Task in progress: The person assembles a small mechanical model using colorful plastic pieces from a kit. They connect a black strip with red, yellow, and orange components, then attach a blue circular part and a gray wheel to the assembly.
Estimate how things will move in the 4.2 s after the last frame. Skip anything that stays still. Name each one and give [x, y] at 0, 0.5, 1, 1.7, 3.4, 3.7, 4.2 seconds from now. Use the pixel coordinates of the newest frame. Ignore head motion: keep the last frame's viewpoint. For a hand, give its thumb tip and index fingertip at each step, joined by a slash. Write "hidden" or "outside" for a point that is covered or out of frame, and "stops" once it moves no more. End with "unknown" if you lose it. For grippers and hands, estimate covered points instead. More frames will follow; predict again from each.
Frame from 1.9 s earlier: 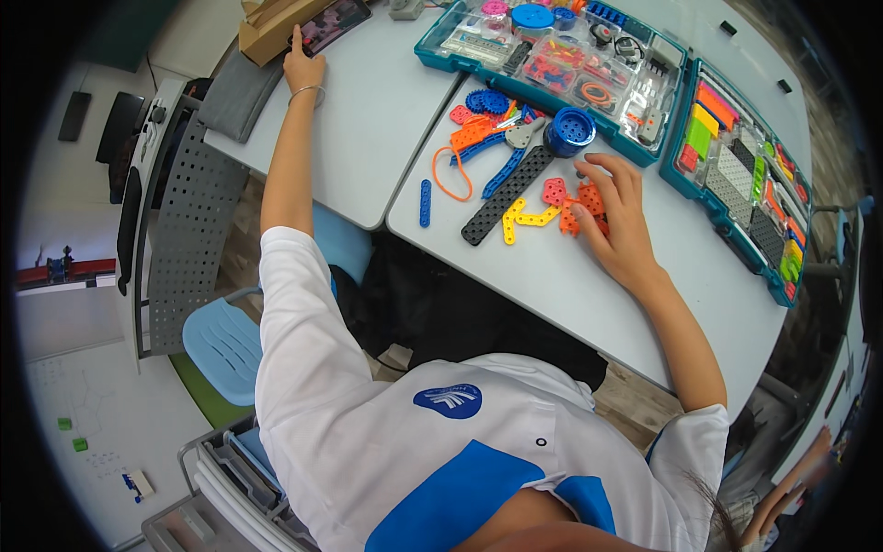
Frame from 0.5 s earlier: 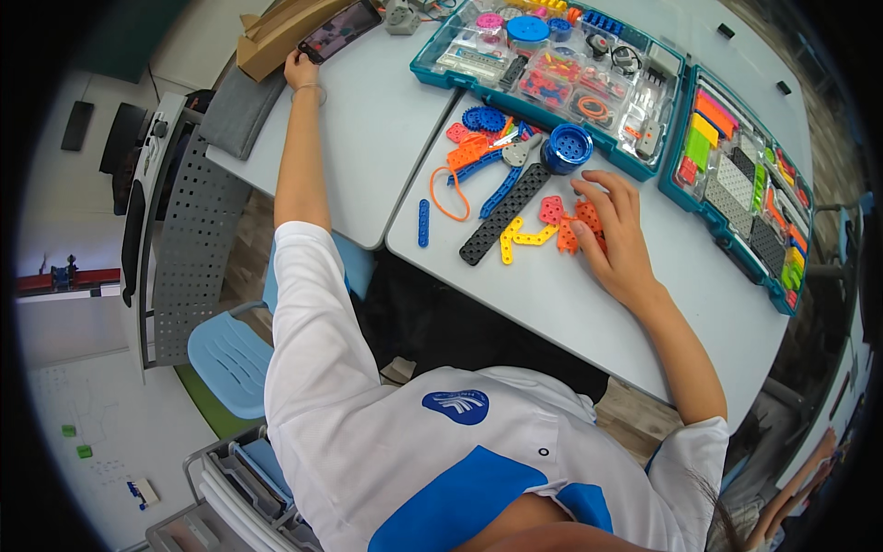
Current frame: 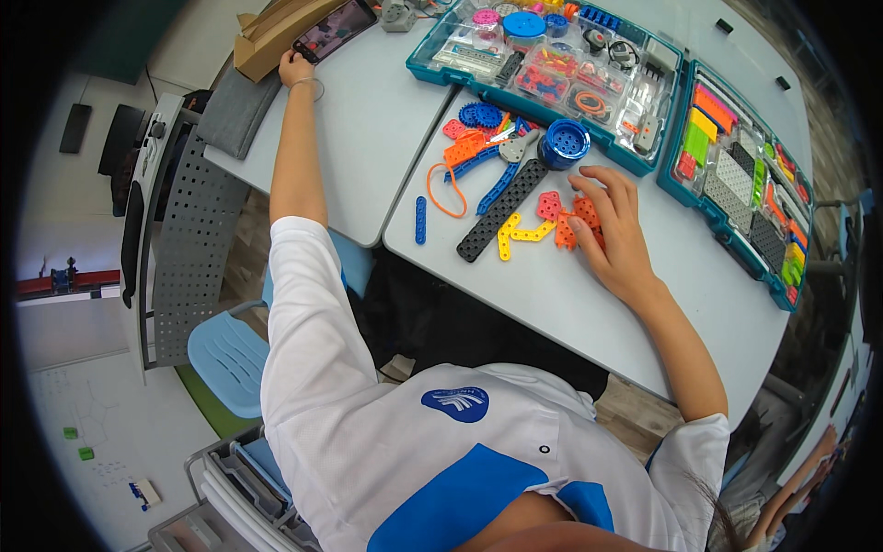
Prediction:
smartphone: [335, 29] [326, 37] [329, 36] [328, 37] [326, 45] stops
left hand: [297, 52]/[295, 49] [289, 63]/[286, 62] [301, 58]/[296, 61] [307, 56]/[294, 64] [486, 240]/[473, 213] [479, 237]/[463, 209] [486, 240]/[469, 213]

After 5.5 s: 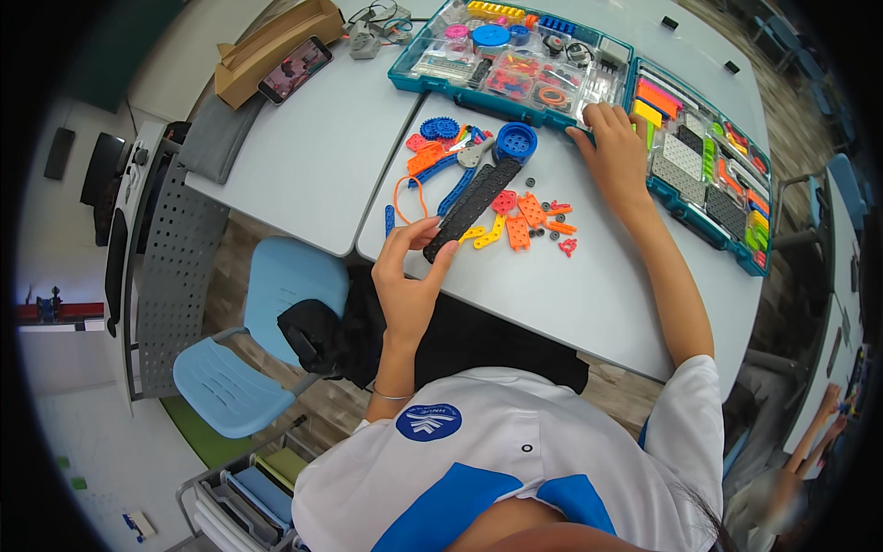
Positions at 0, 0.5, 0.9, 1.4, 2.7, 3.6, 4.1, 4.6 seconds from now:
black perforated strip: [472, 208] [466, 187] [452, 200] [363, 214] [415, 183] [465, 187] [442, 204] [489, 218]
left hand: [450, 245]/[434, 221] [439, 239]/[442, 216] [468, 248]/[466, 222] [408, 234]/[392, 216] [449, 233]/[432, 211] [463, 231]/[448, 202] [439, 245]/[423, 215] [471, 261]/[457, 226]
right hand: [573, 133]/[588, 118] [577, 201]/[587, 183] [563, 250]/[571, 226] [604, 412]/[602, 419] [620, 401]/[623, 405] [558, 224]/[559, 206] [507, 247]/[495, 203] [561, 226]/[556, 195]

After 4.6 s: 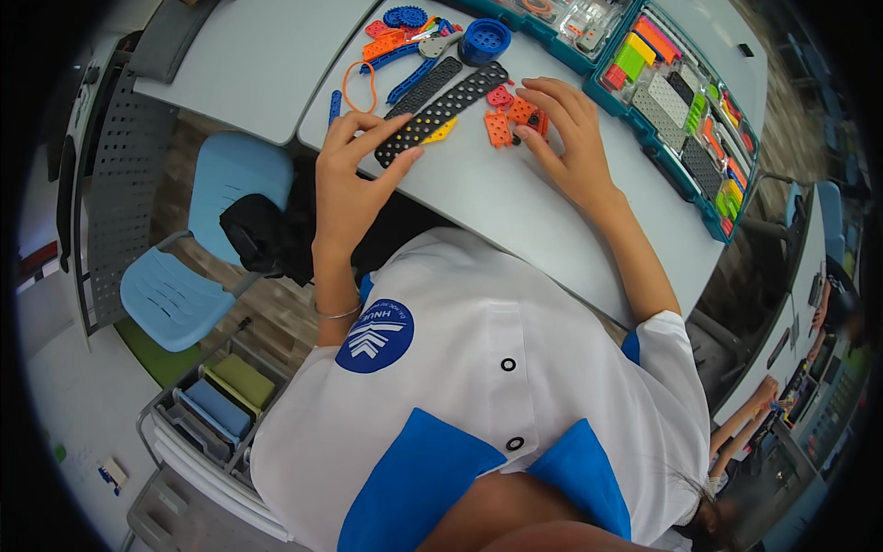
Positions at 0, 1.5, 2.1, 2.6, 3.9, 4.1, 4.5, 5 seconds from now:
black perforated strip: [443, 112] [514, 171] stops
red square plate: [499, 97] [478, 168] [475, 162] [424, 132] [454, 168] stops
small red pin: hidden [527, 89] [530, 74] hidden hidden [477, 158] stops
small red pin: [510, 82] [510, 82] [510, 82] [510, 82] [510, 82] [510, 82] [510, 82] [494, 123]
left hand: [416, 155]/[406, 117] [463, 182]/[460, 155] [467, 181]/[469, 148] [430, 151]/[418, 119] [453, 181]/[451, 158] stops
right hand: [521, 133]/[522, 100] [478, 184]/[480, 154] [542, 90]/[541, 80] [485, 162]/[475, 148] [483, 177]/[465, 161] [496, 177]/[477, 155] [506, 139]/[497, 119] [508, 130]/[504, 121]

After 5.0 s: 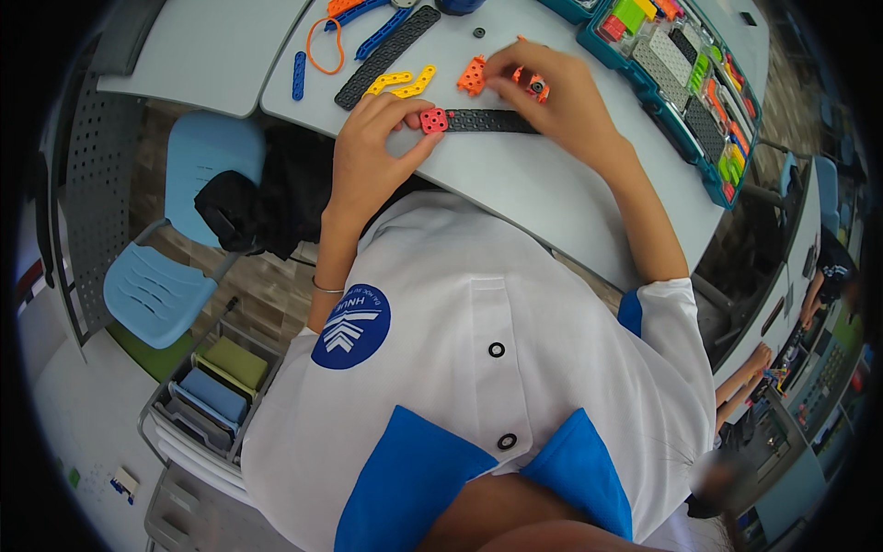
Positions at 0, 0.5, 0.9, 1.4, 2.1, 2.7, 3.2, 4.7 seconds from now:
black perforated strip: [499, 121] [504, 121] [505, 121] [513, 124] [541, 114] [539, 117] [534, 119] [545, 124]
red square plate: [433, 121] [433, 119] [433, 119] [433, 119] [458, 121] [509, 115] [495, 116] [571, 126]
small red pin: [478, 73] [461, 121] [465, 123] [471, 126] hidden hidden hidden hidden
left hand: [434, 135]/[429, 112] [434, 134]/[430, 109] [433, 134]/[430, 107] [433, 135]/[431, 104] [457, 140]/[459, 107] [502, 134]/[507, 98] [489, 133]/[495, 100] outside
right hand: [494, 80]/[490, 71] [475, 130]/[466, 118] [475, 126]/[466, 116] [480, 129]/[482, 124] [502, 145]/[512, 126] [520, 132]/[527, 106] [518, 132]/[524, 106] [571, 132]/[569, 113]

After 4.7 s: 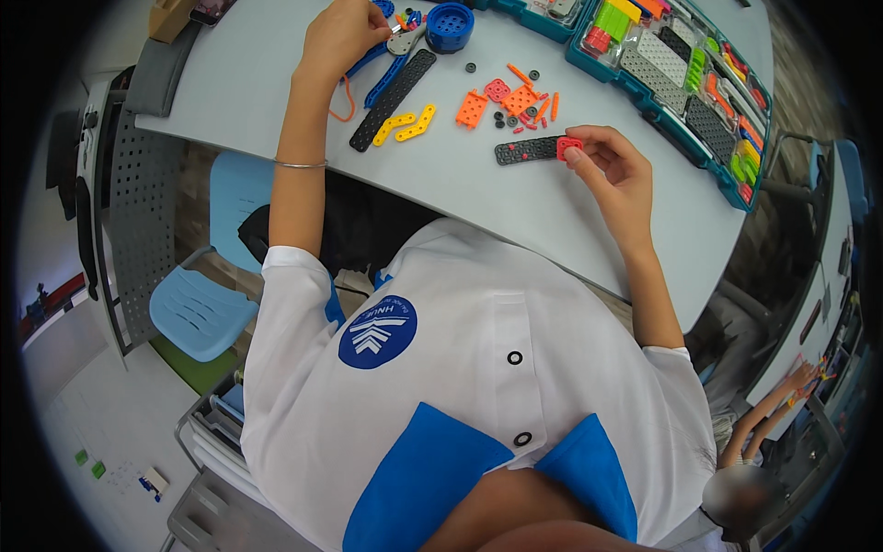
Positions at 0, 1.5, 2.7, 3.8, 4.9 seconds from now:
black perforated strip: [541, 149] [568, 141] [568, 141] [555, 146] [551, 128]
red square plate: [568, 148] [565, 153] [548, 186] [529, 151] [533, 157]
left hand: [384, 32]/[374, 33] [538, 151]/[547, 141] [533, 180]/[526, 168] [506, 176]/[501, 141] [522, 175]/[517, 140]
right hand: [568, 153]/[566, 135] [575, 157]/[556, 132] [555, 186]/[538, 172] [539, 150]/[528, 133] [542, 155]/[532, 140]

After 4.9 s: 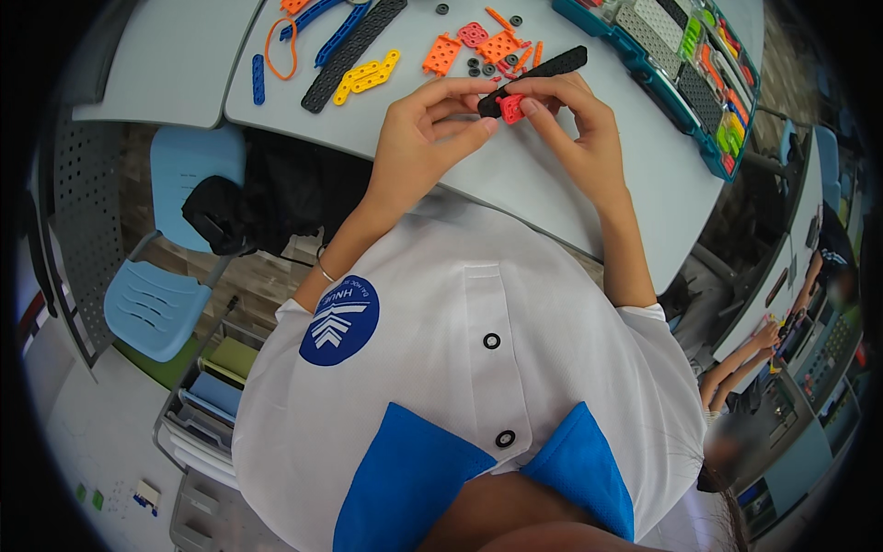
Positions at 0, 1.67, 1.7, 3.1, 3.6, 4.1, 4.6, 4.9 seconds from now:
black perforated strip: [534, 79] [304, 42] [304, 43] [474, 52] [493, 69] [501, 96] [507, 121] [514, 142]
red square plate: [512, 109] [250, 120] [250, 119] [407, 70] [416, 82] [463, 94] [487, 124] [478, 145]
yellow bent beam: [381, 75] [369, 86] [367, 85] [438, 126] stops
left hand: [499, 129]/[494, 90] [240, 127]/[246, 107] [240, 126]/[247, 106] [398, 72]/[403, 57] [407, 83]/[422, 63] [456, 104]/[467, 83] [482, 141]/[482, 113] [475, 160]/[476, 127]
right hand: [522, 108]/[512, 90] [401, 97]/[397, 73] [395, 97]/[393, 73] [553, 46]/[558, 34] [600, 55]/[605, 35] [499, 101]/[496, 86] [514, 125]/[517, 114] [510, 151]/[522, 135]

